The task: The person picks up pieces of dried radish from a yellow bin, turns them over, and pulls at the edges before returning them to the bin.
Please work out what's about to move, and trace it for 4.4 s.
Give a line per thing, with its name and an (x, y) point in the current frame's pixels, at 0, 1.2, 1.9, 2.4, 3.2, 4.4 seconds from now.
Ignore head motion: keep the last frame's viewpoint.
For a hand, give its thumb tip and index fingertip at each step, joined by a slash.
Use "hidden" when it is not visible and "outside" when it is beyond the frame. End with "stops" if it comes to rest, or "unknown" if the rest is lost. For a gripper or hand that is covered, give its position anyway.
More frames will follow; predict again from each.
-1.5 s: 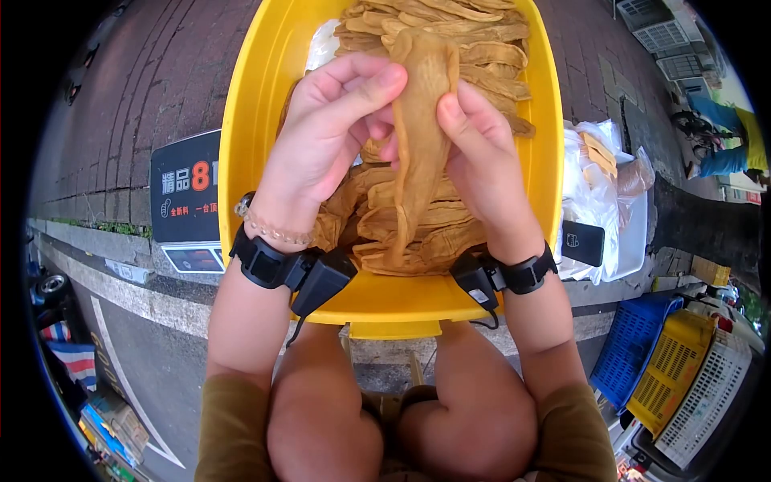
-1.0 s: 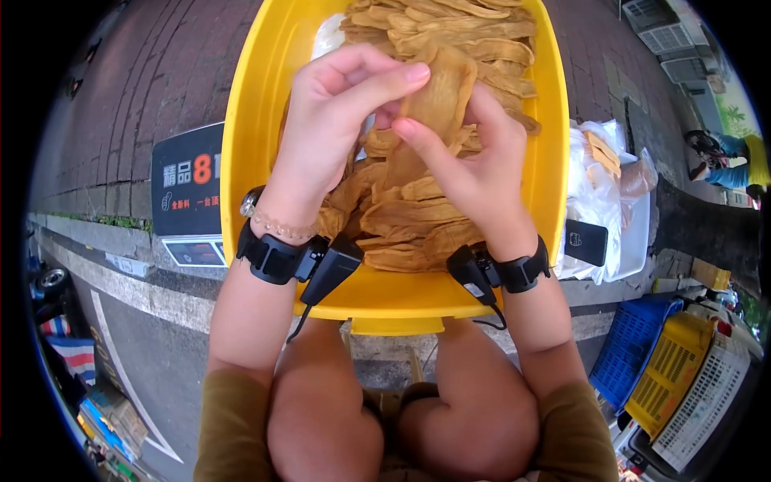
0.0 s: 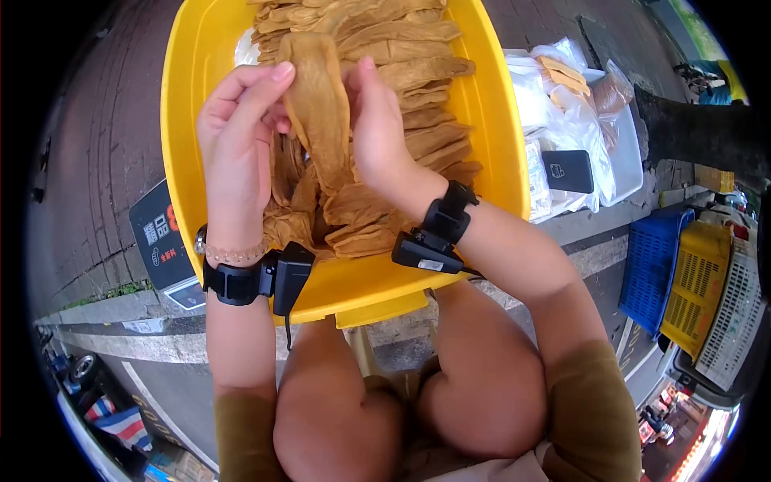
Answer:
long tapered dried radish slice: (319, 108) (285, 119) (282, 121) (280, 142) (344, 83) (346, 69)
left hand: (278, 67)/(283, 69) (238, 61)/(251, 47) (239, 59)/(267, 55) (232, 62)/(254, 51) (301, 73)/(309, 53) (329, 117)/(317, 115)
right hand: (374, 51)/(320, 89) (278, 101)/(287, 85) (281, 126)/(288, 112) (282, 115)/(280, 107) (352, 30)/(328, 28) (346, 32)/(342, 36)

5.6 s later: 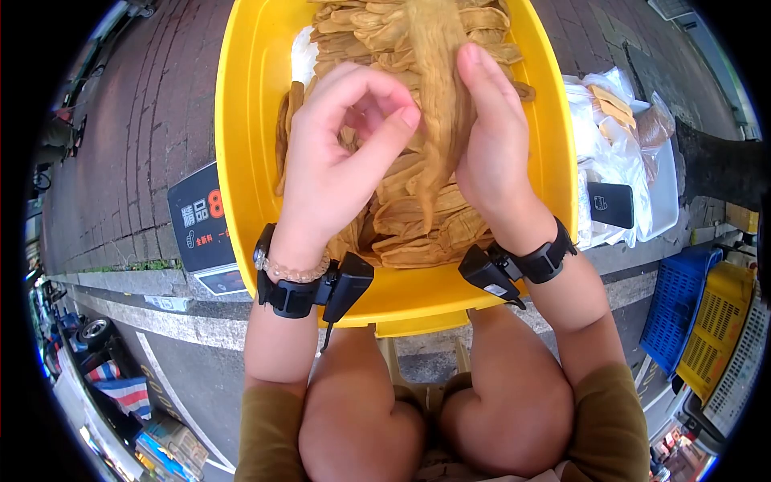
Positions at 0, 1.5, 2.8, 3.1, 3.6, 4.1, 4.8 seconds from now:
long tapered dried radish slice: (441, 99) (428, 95) (456, 109) (459, 108) (470, 86) (447, 108) (443, 98)
left hand: (413, 113)/(404, 107) (411, 120)/(400, 117) (404, 114)/(396, 109) (388, 98)/(383, 100) (396, 111)/(384, 116) (365, 94)/(353, 95) (429, 133)/(414, 87)
right hand: (474, 46)/(437, 45) (444, 50)/(418, 58) (510, 55)/(497, 51) (516, 54)/(500, 45) (508, 50)/(503, 49) (508, 50)/(499, 43) (472, 45)/(430, 43)

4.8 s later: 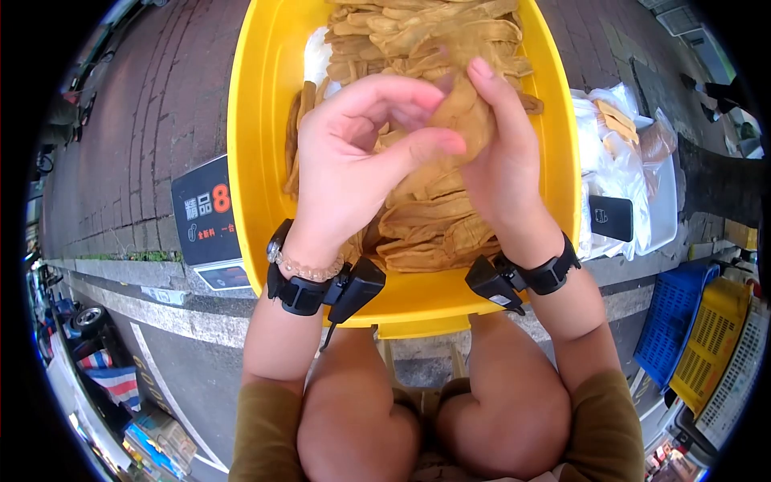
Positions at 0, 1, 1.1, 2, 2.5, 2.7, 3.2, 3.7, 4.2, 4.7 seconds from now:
long tapered dried radish slice: (464, 108) (453, 95) (451, 93) (440, 102) (461, 90) (467, 79) (463, 67) (453, 87) (364, 74) (337, 51)
left hand: (450, 141)/(438, 95) (413, 101)/(402, 92) (423, 111)/(406, 102) (409, 118)/(390, 129) (411, 99)/(402, 93) (443, 130)/(429, 115) (402, 105)/(389, 107) (318, 50)/(327, 69) (315, 50)/(358, 24) (309, 54)/(283, 18)
right hand: (494, 59)/(453, 53) (469, 59)/(444, 57) (464, 64)/(444, 68) (450, 68)/(463, 114) (498, 57)/(474, 89) (498, 57)/(478, 86) (440, 77)/(458, 89) (483, 73)/(450, 65) (378, 162)/(361, 92) (428, 96)/(430, 57)

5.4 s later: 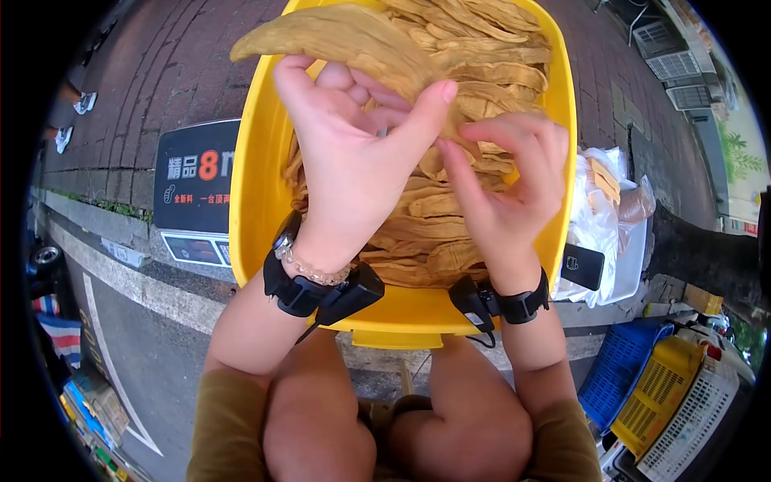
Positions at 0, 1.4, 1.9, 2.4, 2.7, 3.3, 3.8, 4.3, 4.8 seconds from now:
long tapered dried radish slice: (367, 46) (421, 102) (477, 90) (579, 109) (465, 144) (489, 141) stops
left hand: (439, 88)/(356, 42) (405, 92)/(415, 28) (451, 141)/(470, 65) (411, 145)/(423, 119) (359, 123)/(360, 104) (353, 149)/(347, 139) (406, 153)/(410, 140) (428, 158)/(428, 150) (437, 153)/(436, 158)
right hand: (453, 141)/(468, 131) (525, 114)/(520, 101) (521, 116)/(503, 88) (580, 127)/(595, 115) (546, 141)/(541, 123) (457, 191)/(449, 165) (474, 185)/(469, 170) (493, 189)/(491, 188) (471, 158)/(458, 146)

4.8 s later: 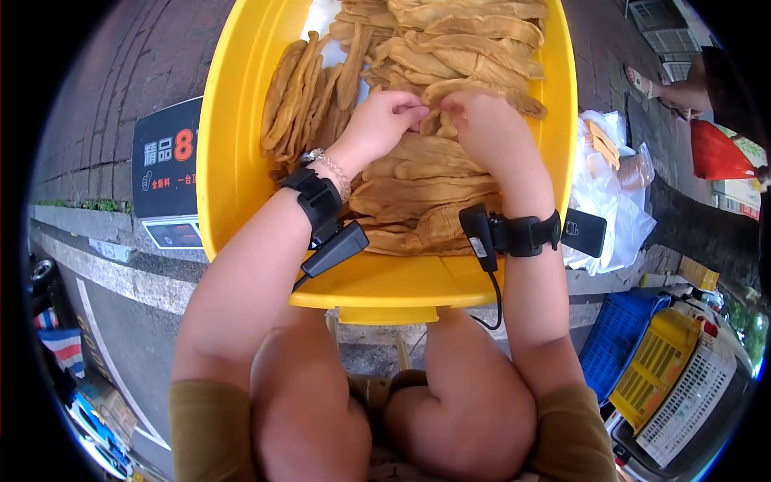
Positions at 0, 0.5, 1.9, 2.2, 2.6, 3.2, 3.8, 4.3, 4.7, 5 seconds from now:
dried radish slice with thin twisted tail: (441, 123) (430, 117) (411, 79) (417, 81) (419, 84) (394, 107) (393, 113) (409, 111) (410, 111) (388, 97)
left hand: (425, 109)/(424, 114) (424, 112)/(422, 112) (409, 26)/(427, 28) (427, 41)/(440, 40) (429, 43)/(434, 46) (396, 31)/(408, 64) (402, 37)/(424, 60) (393, 41)/(425, 37) (390, 45)/(414, 43) (363, 27)/(384, 24)
right hand: (463, 113)/(448, 100) (434, 125)/(438, 112) (451, 50)/(452, 27) (456, 54)/(455, 36) (454, 60)/(462, 58) (511, 55)/(507, 65) (510, 30)/(529, 12) (429, 75)/(433, 64) (429, 79)/(436, 70) (472, 54)/(481, 55)

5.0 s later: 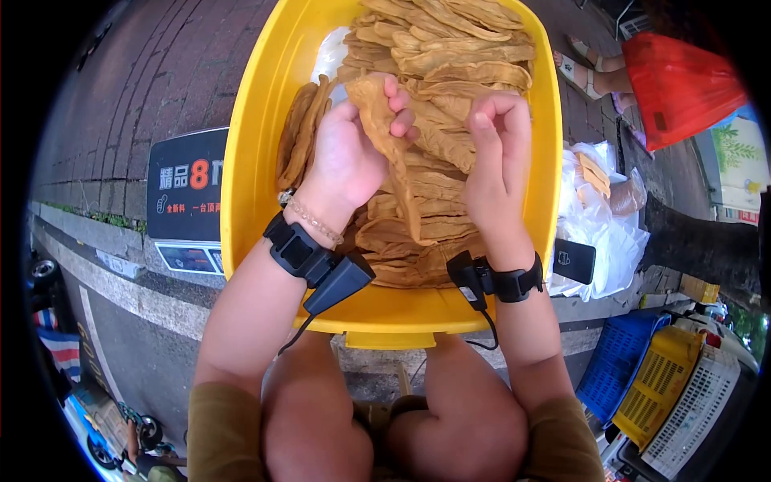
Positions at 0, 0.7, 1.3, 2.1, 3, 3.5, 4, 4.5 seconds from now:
dried radish slice with thin twisted tail: (392, 151) (404, 138) (403, 184) (403, 184) hidden hidden hidden hidden
broad flat dried radish slice: hidden hidden hidden (441, 141) (400, 86) (410, 82) (398, 92) (394, 99)
left hand: (371, 88)/(389, 86) (380, 94)/(394, 96) (343, 56)/(366, 73) (355, 166)/(343, 165) (389, 71)/(371, 59) (376, 69)/(369, 59) (344, 56)/(374, 40) (351, 50)/(368, 46)
right hand: (461, 116)/(469, 115) (557, 108)/(551, 94) (428, 187)/(417, 174) (440, 169)/(452, 173) (421, 125)/(420, 128) (454, 106)/(436, 110) (402, 155)/(398, 133) (409, 135)/(394, 119)

